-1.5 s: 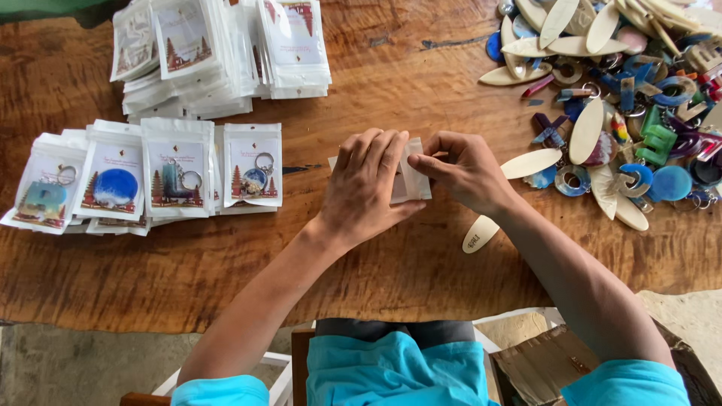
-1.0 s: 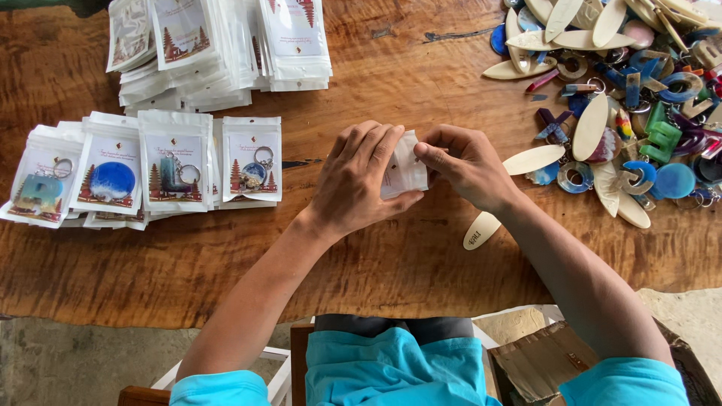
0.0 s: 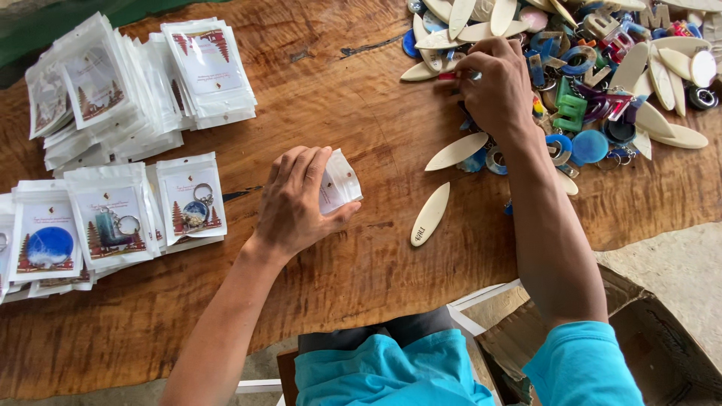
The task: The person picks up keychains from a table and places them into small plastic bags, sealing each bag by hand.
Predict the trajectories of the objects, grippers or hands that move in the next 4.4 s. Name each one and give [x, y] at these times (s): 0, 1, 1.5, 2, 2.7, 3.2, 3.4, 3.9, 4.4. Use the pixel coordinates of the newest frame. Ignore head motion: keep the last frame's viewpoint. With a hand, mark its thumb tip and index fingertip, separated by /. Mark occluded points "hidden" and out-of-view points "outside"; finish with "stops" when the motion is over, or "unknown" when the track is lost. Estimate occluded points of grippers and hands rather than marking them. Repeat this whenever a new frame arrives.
small white plastic zip bag: [336, 184] [326, 174] [326, 173] [325, 174] [327, 178] [341, 185] [333, 186] [325, 170] [331, 170]
pink resin letter keychain: [449, 76] [337, 155] [356, 140] [332, 162] [321, 177] [317, 193] [315, 200] [310, 185] [311, 186]
left hand: [360, 200]/[329, 152] [349, 191]/[311, 139] [347, 190]/[313, 139] [347, 189]/[312, 138] [354, 194]/[317, 143] [364, 205]/[333, 151] [363, 210]/[326, 143] [319, 193]/[307, 153] [316, 184]/[305, 155]
right hand: [462, 73]/[459, 64] [360, 157]/[342, 125] [373, 144]/[372, 131] [346, 162]/[338, 135] [342, 172]/[350, 164] [339, 189]/[332, 149] [340, 201]/[340, 192] [325, 179]/[336, 171] [331, 197]/[333, 184]

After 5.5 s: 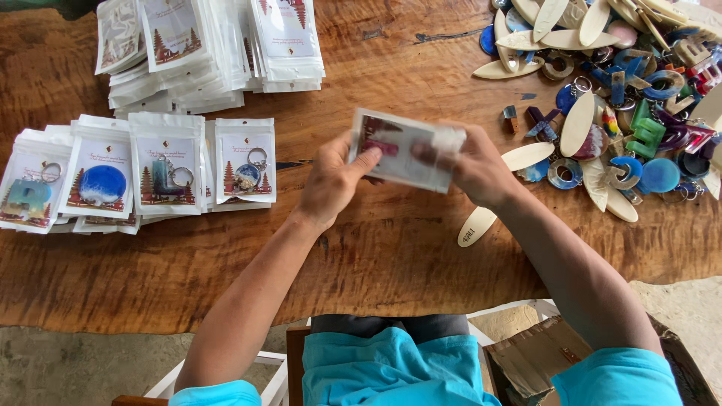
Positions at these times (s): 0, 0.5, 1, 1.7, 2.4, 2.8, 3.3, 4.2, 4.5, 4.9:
small white plastic zip bag: [405, 151] [406, 149] [394, 195] [268, 176] [259, 165] [258, 160] [257, 153] stops
pink resin letter keychain: [381, 148] [390, 168] [382, 210] [261, 191] hidden hidden hidden [261, 168] stops
small white plastic zip bag: [287, 33] [287, 33] [287, 33] [287, 33] [287, 33] [287, 33] [283, 13] [374, 104] [373, 143] [387, 163]
left hand: [380, 148]/[386, 150] [370, 137]/[361, 126] [390, 161]/[389, 164] [263, 134]/[203, 95] [240, 163]/[253, 130] [271, 137]/[275, 106] [309, 66]/[299, 13] [369, 124]/[373, 121] [401, 161]/[392, 169] [409, 223]/[409, 140]
right hand: [402, 157]/[415, 159] [430, 130]/[431, 136] [396, 169]/[403, 181] [398, 167]/[401, 173] [400, 170]/[397, 168] [400, 169]/[397, 167] [398, 170]/[397, 173] [403, 159]/[393, 146] [399, 168]/[397, 164] [402, 174]/[417, 183]

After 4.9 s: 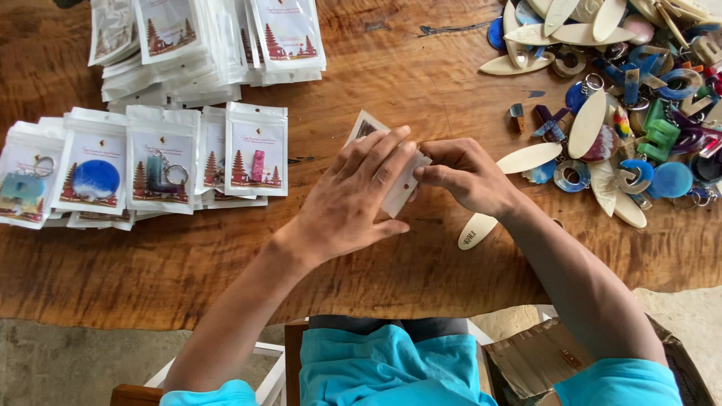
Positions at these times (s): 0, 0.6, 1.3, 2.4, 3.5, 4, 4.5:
small white plastic zip bag: [386, 165] [404, 191] [398, 188] [387, 170] [385, 167] [382, 164] [380, 161]
purple letter X keychain: [552, 123] [552, 123] hidden [435, 162] [427, 147] [411, 153] [404, 157]
left hand: [408, 226]/[410, 141] [410, 241]/[408, 152] [413, 235]/[393, 154] [409, 214]/[387, 129] [406, 205]/[389, 128] [409, 201]/[383, 125] [407, 198]/[380, 124]
right hand: [402, 176]/[417, 186] [465, 125]/[474, 131] [530, 123]/[534, 103] [413, 174]/[405, 174] [431, 165]/[433, 144] [421, 153]/[429, 141] [418, 168]/[412, 133]

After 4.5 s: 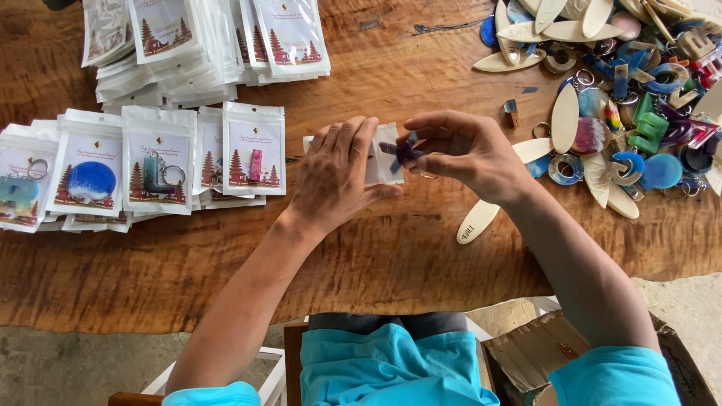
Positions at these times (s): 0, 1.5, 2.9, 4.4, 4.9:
small white plastic zip bag: [379, 156] [380, 160] [393, 161] [405, 165] [380, 134]
purple letter X keychain: [402, 152] [392, 158] [392, 164] [382, 165] [360, 137]
left hand: [406, 192]/[377, 119] [408, 197]/[381, 122] [362, 140]/[338, 97] [403, 194]/[394, 149] [356, 133]/[358, 118]
right hand: [416, 161]/[410, 127] [413, 181]/[405, 139] [395, 171]/[407, 166] [395, 192]/[412, 180] [427, 133]/[418, 139]

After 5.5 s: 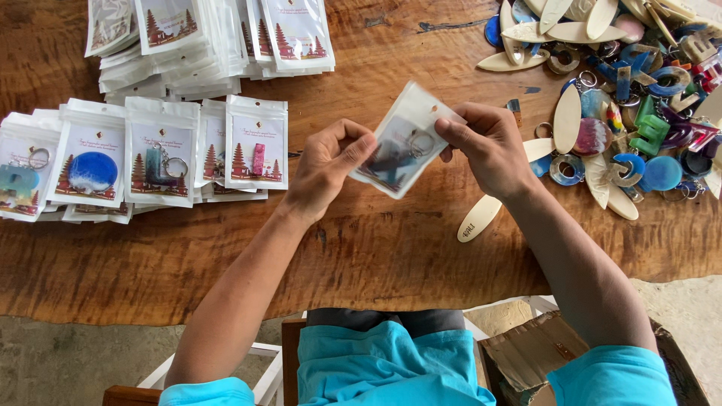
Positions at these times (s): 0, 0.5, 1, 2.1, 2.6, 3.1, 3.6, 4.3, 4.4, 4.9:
small white plastic zip bag: [406, 141] [373, 182] [236, 152] [220, 145] [198, 153] [185, 156] [185, 156] [185, 156] [185, 156] [240, 140]
purple letter X keychain: [391, 158] [371, 200] [252, 165] hidden hidden hidden [261, 164] stops
zip bag with teal letter L keychain: [161, 152] [161, 152] [161, 152] [161, 152] [161, 152] [161, 152] [157, 171] [159, 142] [154, 142] [137, 142]
left hand: [375, 142]/[375, 146] [379, 148]/[372, 153] [253, 111]/[206, 72] [272, 141]/[242, 105] [240, 149]/[243, 100] [238, 150]/[210, 117] [170, 165]/[146, 129] [165, 130]/[175, 99] [174, 127]/[172, 97] [273, 158]/[247, 114]
right hand: [438, 122]/[434, 131] [404, 159]/[405, 165] [399, 164]/[397, 165] [398, 167]/[391, 159] [397, 169]/[392, 161] [397, 168]/[395, 164] [395, 167]/[393, 164] [396, 167]/[393, 164] [395, 166]/[392, 165] [396, 164]/[389, 158]

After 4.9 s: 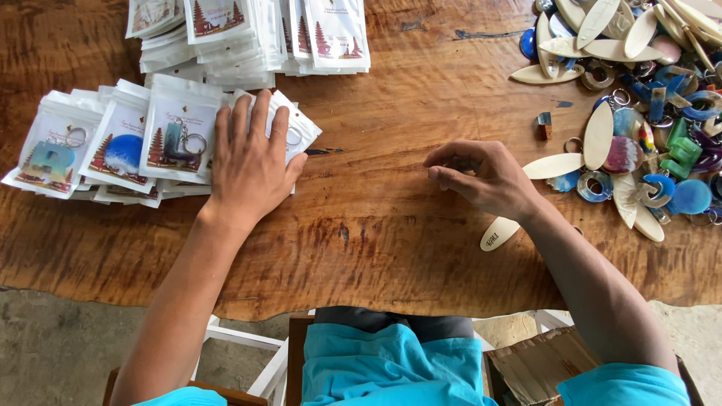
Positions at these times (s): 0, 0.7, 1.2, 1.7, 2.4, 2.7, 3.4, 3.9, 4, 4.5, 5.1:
small white plastic zip bag: [336, 29] [336, 29] [336, 29] [344, 26] [433, 105] [419, 159] [432, 172] [437, 184] [439, 185] [434, 182] [434, 180]
small blue and brown resin keychain: [544, 125] [544, 125] [544, 125] [544, 125] [544, 125] [544, 125] [544, 125] [544, 125] [548, 120] [487, 144] [449, 159]
left hand: [303, 155]/[283, 110] [269, 129]/[240, 100] [333, 102]/[307, 57] [351, 52]/[313, 13] [394, 127]/[393, 113] [389, 158]/[393, 135] [446, 199]/[433, 131] [447, 212]/[434, 148] [448, 212]/[434, 148] [445, 210]/[432, 143] [444, 207]/[433, 139]
right hand: [429, 170]/[422, 163] [430, 170]/[424, 163] [429, 172]/[426, 170] [432, 171]/[428, 168] [479, 123]/[475, 94] [458, 152]/[455, 168] [441, 165]/[444, 172] [546, 115]/[567, 103] [533, 129]/[554, 118] [485, 151]/[482, 119] [454, 176]/[447, 140]

